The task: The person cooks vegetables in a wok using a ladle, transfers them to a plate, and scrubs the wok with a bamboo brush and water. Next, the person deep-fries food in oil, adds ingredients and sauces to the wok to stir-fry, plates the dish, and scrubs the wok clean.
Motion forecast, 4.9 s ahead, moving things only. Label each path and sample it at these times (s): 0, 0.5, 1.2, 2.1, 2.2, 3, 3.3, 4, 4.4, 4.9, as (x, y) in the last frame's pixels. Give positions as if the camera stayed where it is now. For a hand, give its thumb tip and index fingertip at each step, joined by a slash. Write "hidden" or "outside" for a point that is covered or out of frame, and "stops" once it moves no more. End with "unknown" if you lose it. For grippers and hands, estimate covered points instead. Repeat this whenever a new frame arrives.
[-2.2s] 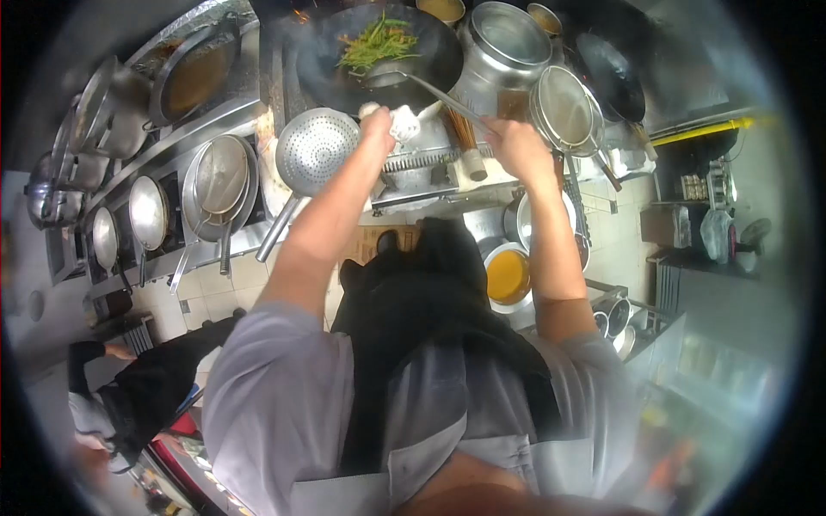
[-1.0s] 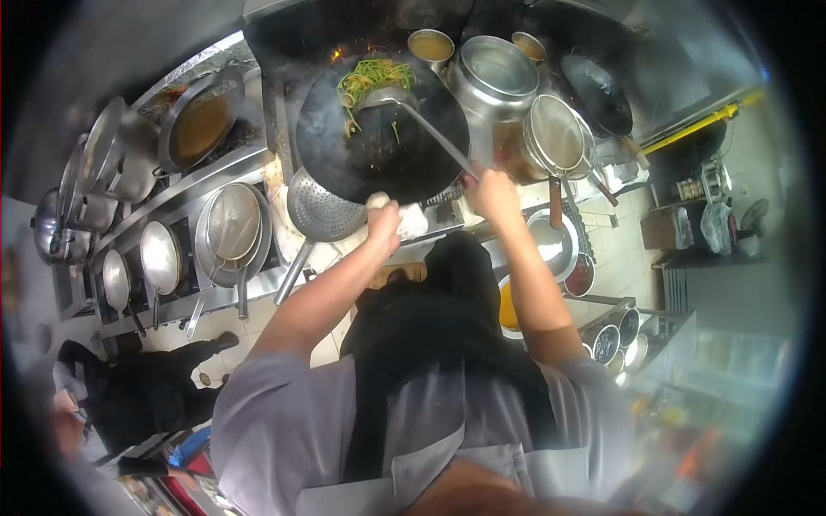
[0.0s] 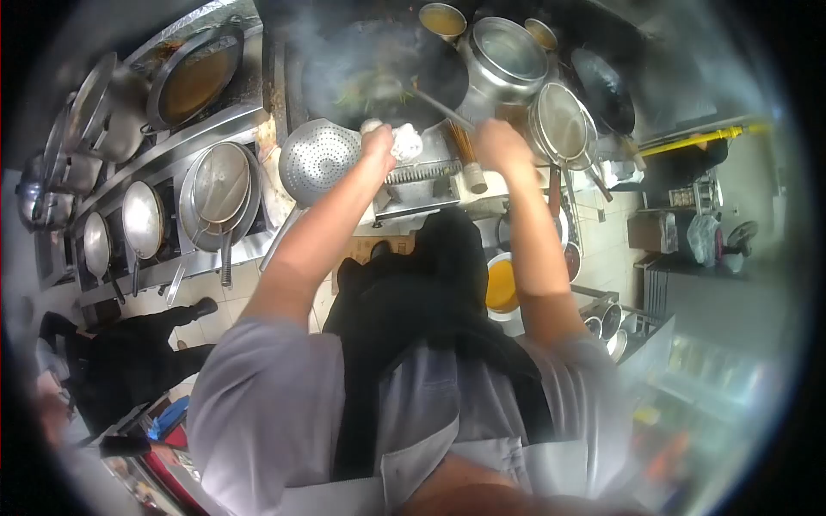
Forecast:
black wok: (385, 77) (387, 77) (414, 104) (430, 142) (437, 162) (474, 358) (473, 445) (481, 462) (489, 456) (489, 450)
long steel ladle: (435, 104) (464, 100) (443, 163) (492, 296) (483, 275) (441, 453) outside outside (416, 512) (419, 498)
white cloth: (403, 142) (403, 136) (400, 190) (402, 261) (410, 267) (375, 377) (386, 429) (406, 449) (413, 442) (419, 422)
green beans: (365, 92) (379, 82) (394, 108) (447, 208) (445, 192) (484, 381) (487, 486) outside (453, 507) (449, 498)
left hand: (392, 136)/(394, 132) (388, 115)/(394, 115) (391, 162)/(397, 158) (401, 242)/(401, 233) (405, 250)/(406, 242) (390, 365)/(392, 366) (405, 427)/(404, 429) (426, 447)/(424, 449) (432, 440)/(430, 443) (438, 422)/(438, 425)
right hand: (476, 141)/(482, 141) (485, 180)/(484, 179) (466, 166)/(447, 178) (523, 307)/(503, 314) (507, 290)/(489, 294) (419, 475)/(412, 474) outside outside (395, 506)/(391, 503) (399, 485)/(400, 491)

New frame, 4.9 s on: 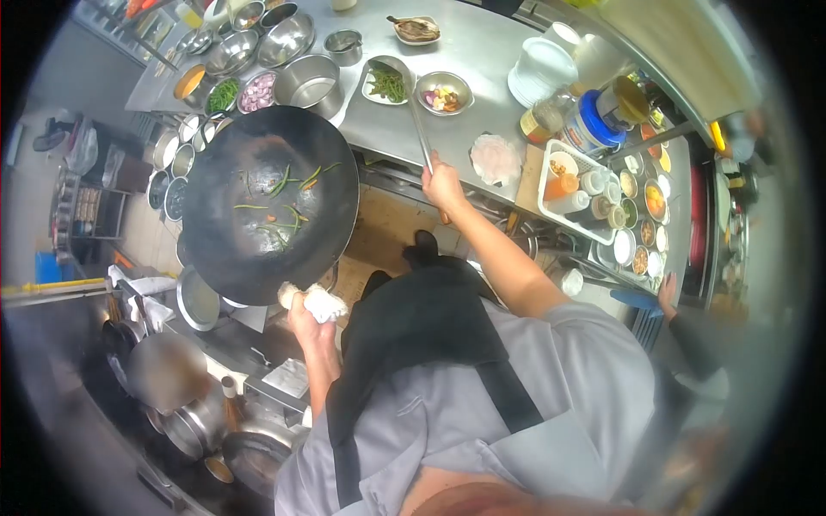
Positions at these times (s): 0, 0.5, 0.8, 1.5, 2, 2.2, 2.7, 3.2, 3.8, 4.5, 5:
black wok: (270, 205) (268, 219) (267, 215) (276, 132) (320, 54) (334, 47) (332, 29) (338, 34) stops
long steel ladle: (418, 126) (413, 125) (414, 121) (382, 88) (403, 96) (377, 55) (412, 56) (406, 72) (427, 90) (445, 101) (448, 96)
white cloth: (320, 304) (317, 315) (316, 310) (330, 225) (360, 141) (368, 129) (368, 111) (372, 106) (369, 102) (362, 97) (361, 92)
left hand: (302, 292)/(303, 289) (297, 300)/(300, 296) (296, 296)/(299, 291) (311, 211)/(310, 205) (342, 126)/(339, 122) (351, 117)/(346, 112) (351, 100)/(344, 95) (354, 96)/(347, 91) (353, 90)/(342, 84) (346, 84)/(330, 82) (343, 80)/(326, 79)
right hand: (426, 168)/(435, 151) (422, 171)/(432, 153) (426, 173)/(434, 155) (430, 149)/(428, 120) (465, 140)/(456, 115) (429, 96)/(424, 74) (448, 102)/(446, 79) (447, 120)/(443, 97) (460, 133)/(458, 112) (491, 158)/(488, 134) (493, 144)/(489, 121)

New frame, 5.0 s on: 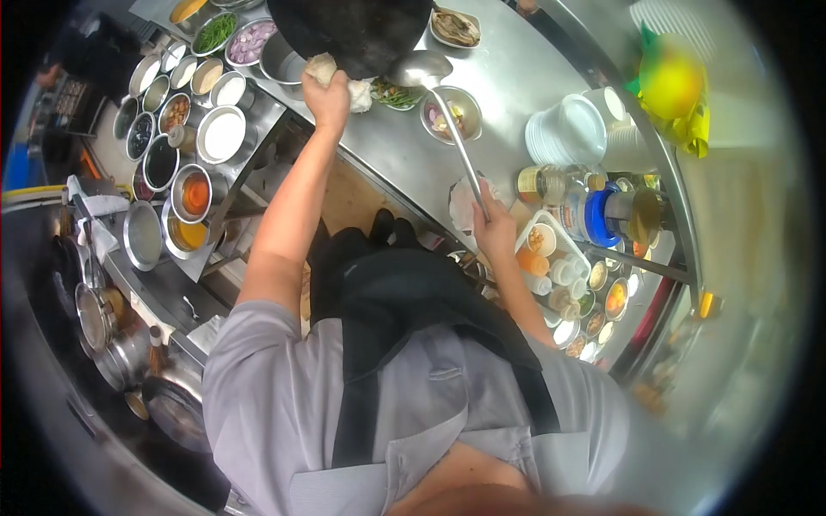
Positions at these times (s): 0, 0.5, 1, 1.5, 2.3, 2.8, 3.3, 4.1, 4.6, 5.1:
black wok: (348, 21) (250, 64) (131, 405) (173, 441) (167, 436) (166, 436) (169, 439) (168, 435) stops
long steel ladle: (453, 133) (406, 111) (109, 335) (129, 408) (111, 364) (106, 388) (111, 391) (106, 391) (121, 358) (131, 338)
white cloth: (355, 92) (270, 167) (187, 400) (178, 406) (185, 406) (203, 404) (183, 398) (213, 408) (192, 404) (181, 398)
left hand: (340, 72)/(321, 62) (248, 145)/(250, 140) (178, 404)/(177, 400) (178, 417)/(178, 411) (182, 415)/(180, 408) (203, 414)/(201, 409) (182, 416)/(184, 405) (206, 413)/(205, 407) (188, 414)/(188, 406) (180, 411)/(177, 405)
right hand: (478, 207)/(485, 180) (454, 219)/(454, 192) (162, 346)/(146, 332) (127, 401)/(126, 397) (113, 371)/(114, 371) (95, 384)/(102, 388) (114, 387)/(115, 383) (97, 388)/(105, 394) (133, 346)/(124, 343) (152, 346)/(144, 337)

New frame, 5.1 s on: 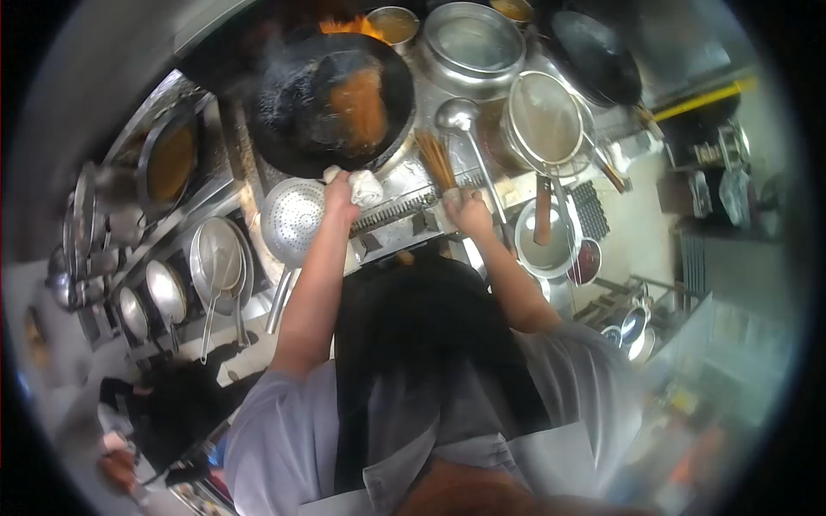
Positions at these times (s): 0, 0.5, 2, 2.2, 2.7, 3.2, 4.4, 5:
black wok: (330, 104) (326, 107) (325, 111) (325, 111) (326, 122) (363, 94) (329, 105) (335, 107)
white cloth: (363, 188) (359, 194) (359, 192) (355, 189) (305, 212) (359, 171) (333, 175) (361, 190)
bamboo brush: (439, 170) (424, 97) (313, 121) (382, 102) (382, 84) (381, 56) (351, 26) (428, 33)
left hand: (347, 168)/(356, 167) (347, 175)/(354, 174) (346, 173)/(353, 170) (340, 171)/(346, 169) (295, 188)/(303, 190) (377, 179)/(347, 179) (343, 172)/(350, 179) (342, 169)/(354, 174)
right hand: (451, 203)/(467, 190) (447, 147)/(459, 117) (306, 143)/(317, 144) (396, 109)/(407, 103) (419, 103)/(415, 82) (378, 81)/(385, 76) (348, 53)/(360, 53) (420, 61)/(439, 45)

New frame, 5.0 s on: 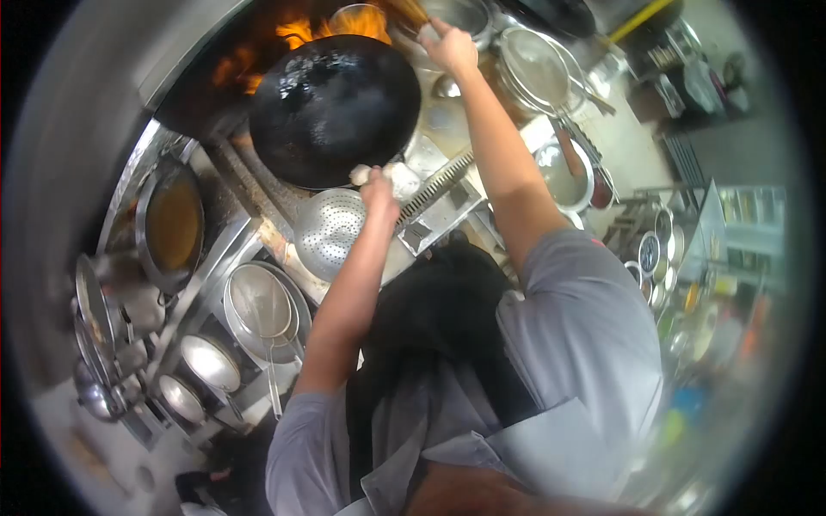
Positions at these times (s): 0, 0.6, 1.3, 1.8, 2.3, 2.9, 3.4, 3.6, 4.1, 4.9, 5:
long steel ladle: (452, 94) (508, 138) (571, 259) (574, 294) (573, 311) (531, 264) (474, 190) (500, 182) (650, 237) (625, 231) (625, 231)
white cloth: (399, 181) (411, 284) (491, 334) (498, 311) (476, 315) (451, 295) (447, 308) (462, 318) (489, 335) (502, 341) (505, 334)
bamboo brush: (413, 15) (457, 142) stops
left hand: (375, 165)/(385, 168) (401, 267)/(400, 259) (491, 320)/(486, 310) (504, 298)/(502, 292) (485, 303)/(482, 297) (454, 285)/(458, 280) (448, 292)/(450, 280) (466, 306)/(464, 295) (490, 328)/(485, 316) (505, 332)/(498, 321) (507, 326)/(501, 316)
right hand: (426, 40)/(436, 22) (532, 180)/(540, 184) (564, 323)/(556, 329) (551, 330)/(541, 338) (550, 343)/(539, 352) (552, 340)/(538, 358) (485, 290)/(474, 279) (495, 243)/(500, 238) (623, 254)/(615, 257) (608, 231)/(607, 228) (610, 232)/(607, 227)

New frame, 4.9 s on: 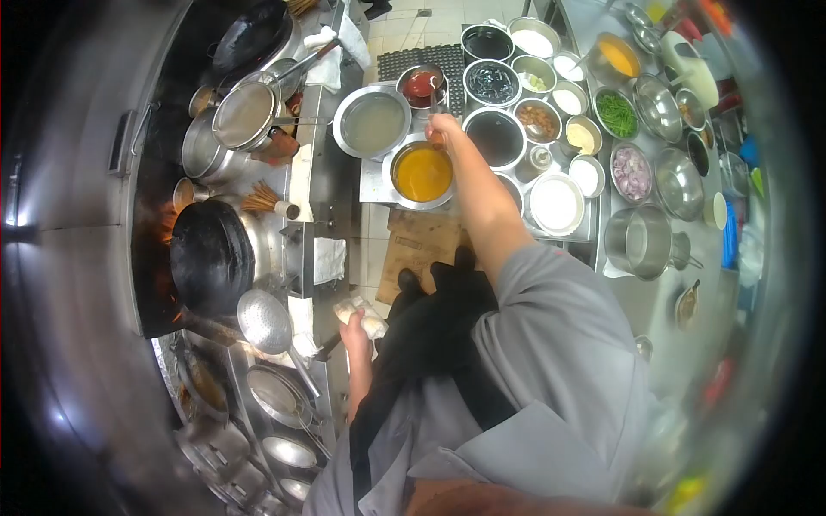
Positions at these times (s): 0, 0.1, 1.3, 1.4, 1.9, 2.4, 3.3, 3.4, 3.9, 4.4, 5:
long steel ladle: (432, 101) (432, 101) (276, 226) (256, 238) (227, 234) (277, 175) stops
white cloth: (365, 319) (365, 311) (317, 320) (297, 316) (292, 313) (299, 323) (577, 319) (605, 324) (613, 319) stops
small dish of brown food: (687, 304) (687, 304) (687, 304) (687, 304) (687, 304) (687, 304) (687, 304) (687, 304) (687, 304) (668, 298) (640, 269)
left hand: (359, 311)/(356, 304) (359, 304)/(357, 298) (300, 319)/(303, 310) (278, 318)/(283, 309) (274, 307)/(276, 301) (291, 315)/(297, 310) (592, 319)/(591, 307) (620, 326)/(618, 309) (593, 326)/(592, 308) (465, 302)/(456, 297) (259, 157)/(290, 142)
right hand: (427, 119)/(424, 118) (428, 117)/(425, 116) (267, 253)/(271, 275) (237, 267)/(245, 283) (238, 268)/(247, 261) (301, 198)/(303, 195) (614, 374)/(607, 376) (632, 392)/(622, 394) (676, 338)/(674, 335) (667, 316)/(666, 312) (651, 260)/(648, 244)

